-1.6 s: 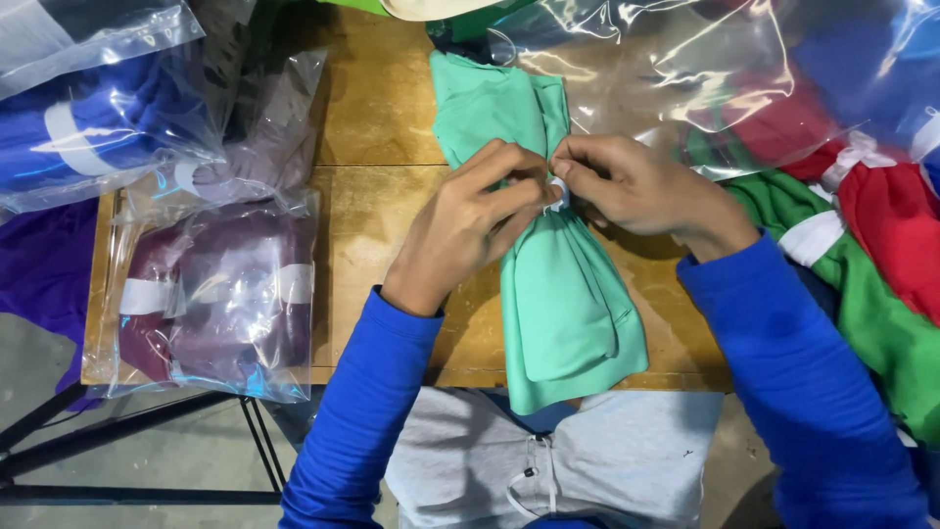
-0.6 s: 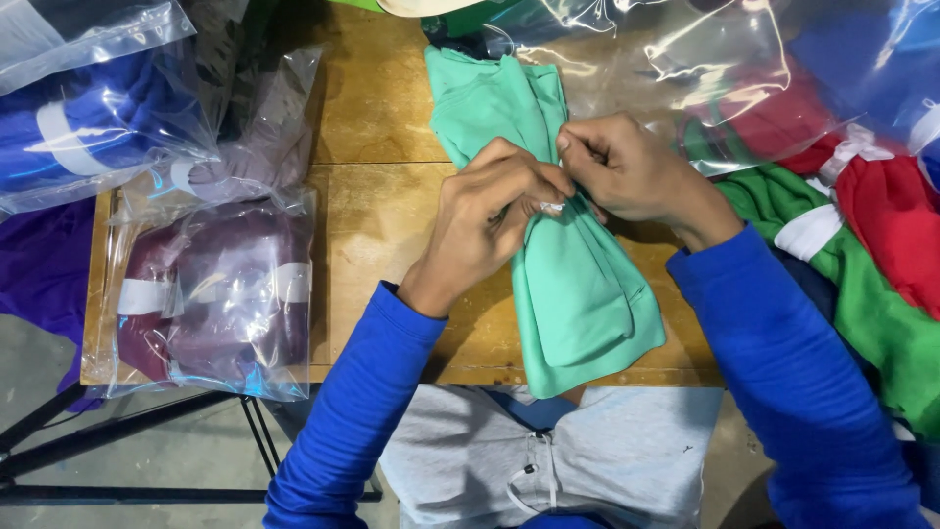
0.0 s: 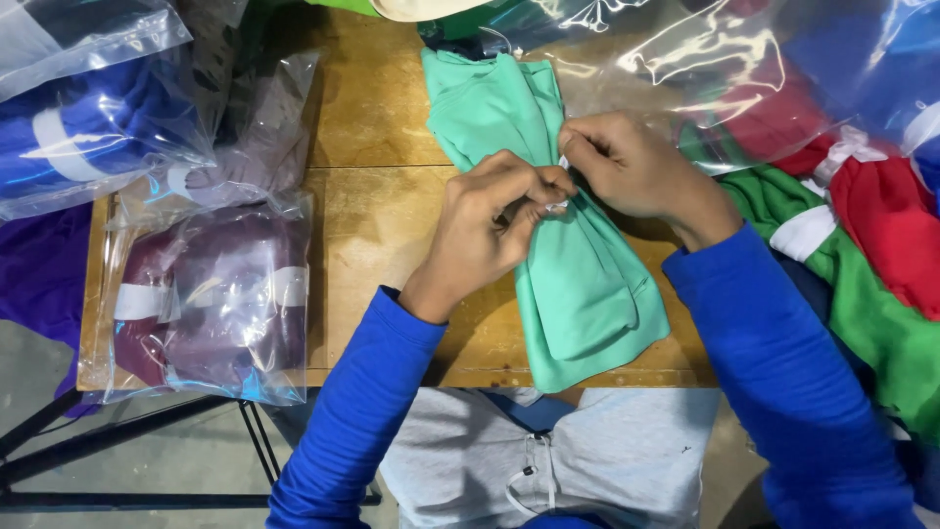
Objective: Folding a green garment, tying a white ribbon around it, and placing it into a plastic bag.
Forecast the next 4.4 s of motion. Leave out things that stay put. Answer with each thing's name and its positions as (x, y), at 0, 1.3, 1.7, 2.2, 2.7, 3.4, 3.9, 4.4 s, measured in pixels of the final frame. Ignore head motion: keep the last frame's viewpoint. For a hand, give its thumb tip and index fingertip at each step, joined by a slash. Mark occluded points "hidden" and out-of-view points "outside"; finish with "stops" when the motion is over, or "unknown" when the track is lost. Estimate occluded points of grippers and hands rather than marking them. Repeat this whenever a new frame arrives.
white ribbon: (560, 191) (555, 178) (554, 177) (555, 173) (554, 164) stops
left hand: (561, 196)/(554, 207) (557, 199)/(555, 229) (546, 200)/(556, 232) (564, 198)/(568, 209) (566, 195)/(560, 213) (536, 206)/(567, 219) (558, 195)/(569, 210) (569, 204)/(512, 201)
right hand: (569, 134)/(586, 183) (539, 137)/(561, 171) (548, 124)/(569, 163) (547, 145)/(576, 184) (538, 146)/(571, 184) (546, 115)/(587, 161) (545, 113)/(589, 160) (551, 108)/(567, 168)

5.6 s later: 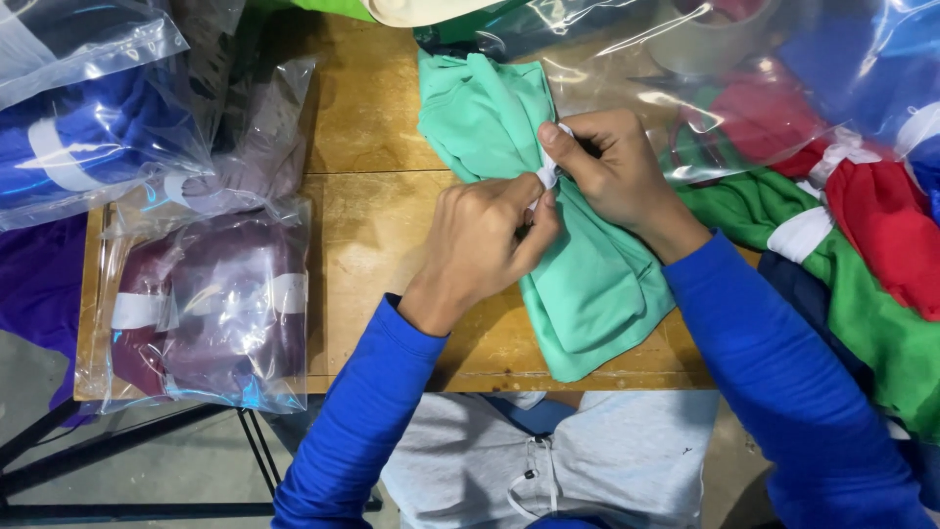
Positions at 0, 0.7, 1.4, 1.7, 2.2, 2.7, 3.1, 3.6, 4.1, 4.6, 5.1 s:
mint green garment: (546, 213) (544, 214) (541, 215) (540, 214) (526, 189) (509, 155) (520, 147) (533, 149) (541, 147) (553, 155) (550, 160)
white ribbon: (549, 172) (547, 178) (540, 171) (535, 182) (526, 166) (520, 127) (524, 98) (544, 77) (560, 63) (581, 70) (574, 86)
left hand: (551, 197)/(531, 218) (554, 213)/(528, 238) (452, 187)/(506, 113) (474, 217)/(521, 111) (509, 196)/(452, 144) (499, 159)/(411, 84) (480, 177)/(435, 77) (500, 187)/(489, 117) (526, 173)/(484, 104) (464, 185)/(513, 161) (433, 163)/(516, 150)
right hand: (541, 123)/(576, 177) (540, 118)/(568, 175) (519, 184)/(544, 157) (523, 242)/(528, 141) (536, 223)/(535, 97) (536, 232)/(533, 78) (562, 189)/(561, 69) (585, 174)/(579, 60) (595, 151)/(586, 58) (611, 159)/(601, 55) (615, 175)/(594, 47)

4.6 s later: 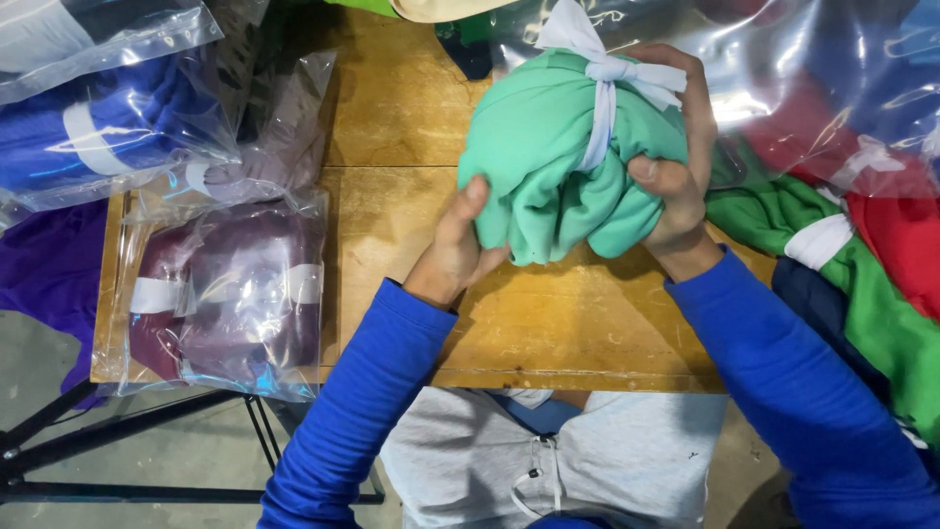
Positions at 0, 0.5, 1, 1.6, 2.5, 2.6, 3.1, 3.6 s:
mint green garment: (573, 154) (570, 160) (546, 162) (602, 348) (572, 295) (577, 208) (524, 140) (554, 135)
white ribbon: (605, 71) (597, 86) (574, 67) (678, 331) (599, 242) (556, 96) (538, 47) (567, 27)
empty clear plastic bag: (755, 85) (755, 85) (755, 85) (710, 91) (504, 145) stops
left hand: (482, 182)/(530, 160) (453, 159)/(535, 149) (423, 137)/(532, 140) (560, 217)/(598, 247) (493, 162)/(560, 163) (451, 128)/(524, 107) (409, 118)/(451, 86) (455, 120)/(491, 97)
right hand: (634, 160)/(627, 56) (637, 176)/(620, 48) (670, 159)/(596, 57) (509, 214)/(540, 117) (572, 193)/(559, 103) (677, 117)/(596, 90) (584, 157)/(538, 133) (639, 121)/(585, 114)

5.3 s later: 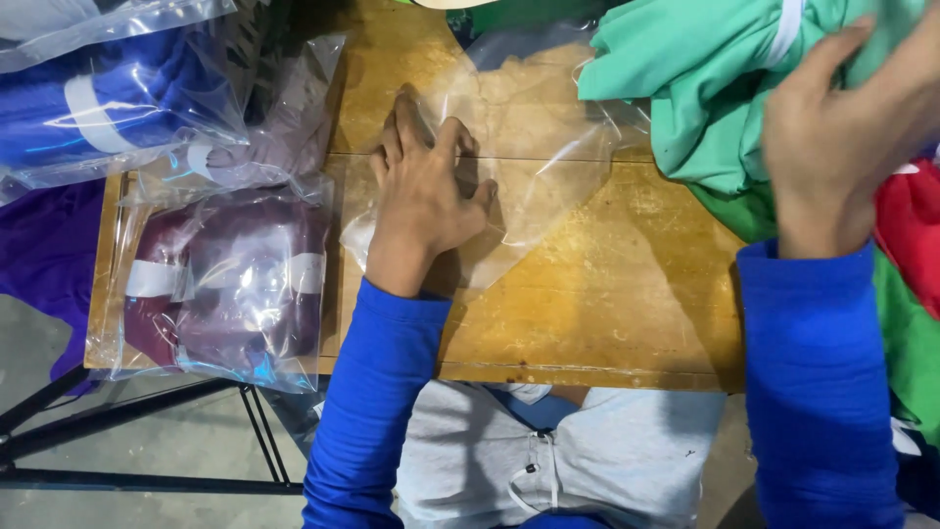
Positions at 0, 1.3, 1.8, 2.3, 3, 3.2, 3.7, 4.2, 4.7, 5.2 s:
mint green garment: (742, 81) (761, 87) stops
white ribbon: (787, 26) (741, 46) stops
empty clear plastic bag: (492, 162) (532, 165) (531, 203) (536, 228) (526, 217) (506, 198) (512, 188) (506, 165) (500, 159) (499, 153)
left hand: (484, 187)/(464, 156) (415, 134)/(434, 83) (405, 162)/(365, 70) (478, 173)/(477, 75) (495, 151)/(472, 93) (492, 141)/(453, 80) (480, 120)/(439, 59) (479, 99)/(447, 34) (497, 124)/(481, 58) (485, 121)/(470, 58)
right hand: (848, 24)/outside (635, 135)/(645, 44) (606, 169)/(591, 126) (611, 177)/(585, 147) (588, 161)/(564, 158) (559, 179)/(552, 151) (513, 228)/(507, 150) (509, 227)/(511, 145) (602, 111)/(622, 48) (651, 132)/outside

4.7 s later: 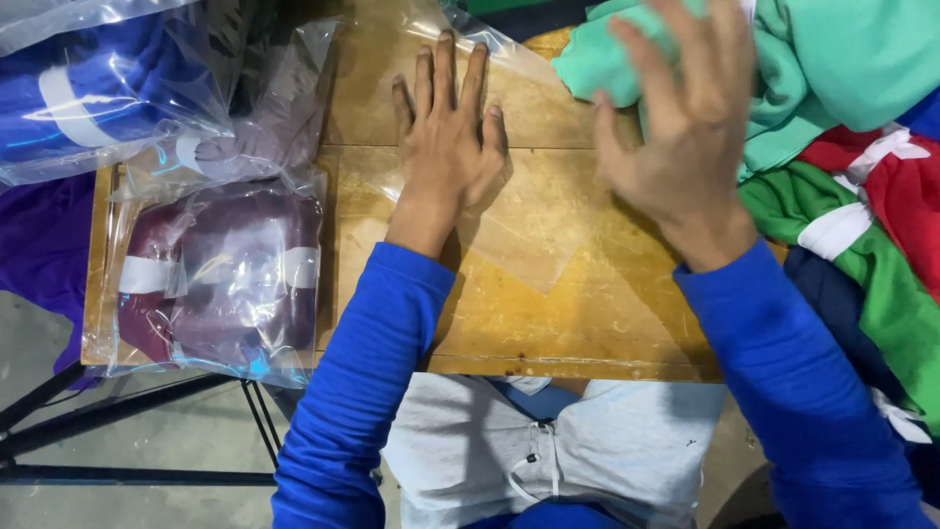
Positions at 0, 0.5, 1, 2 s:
mint green garment: (771, 71) (771, 71) (755, 58) (738, 70)
white ribbon: (749, 12) (749, 12) (739, 28) (732, 35)
empty clear plastic bag: (499, 147) (498, 141) (497, 164) (483, 137)
left hand: (495, 110)/(479, 42) (483, 108)/(467, 42) (520, 128)/(511, 68) (477, 95)/(456, 34)
right hand: (603, 95)/(623, 28) (653, 117)/outside (656, 101)/outside (661, 111)/outside

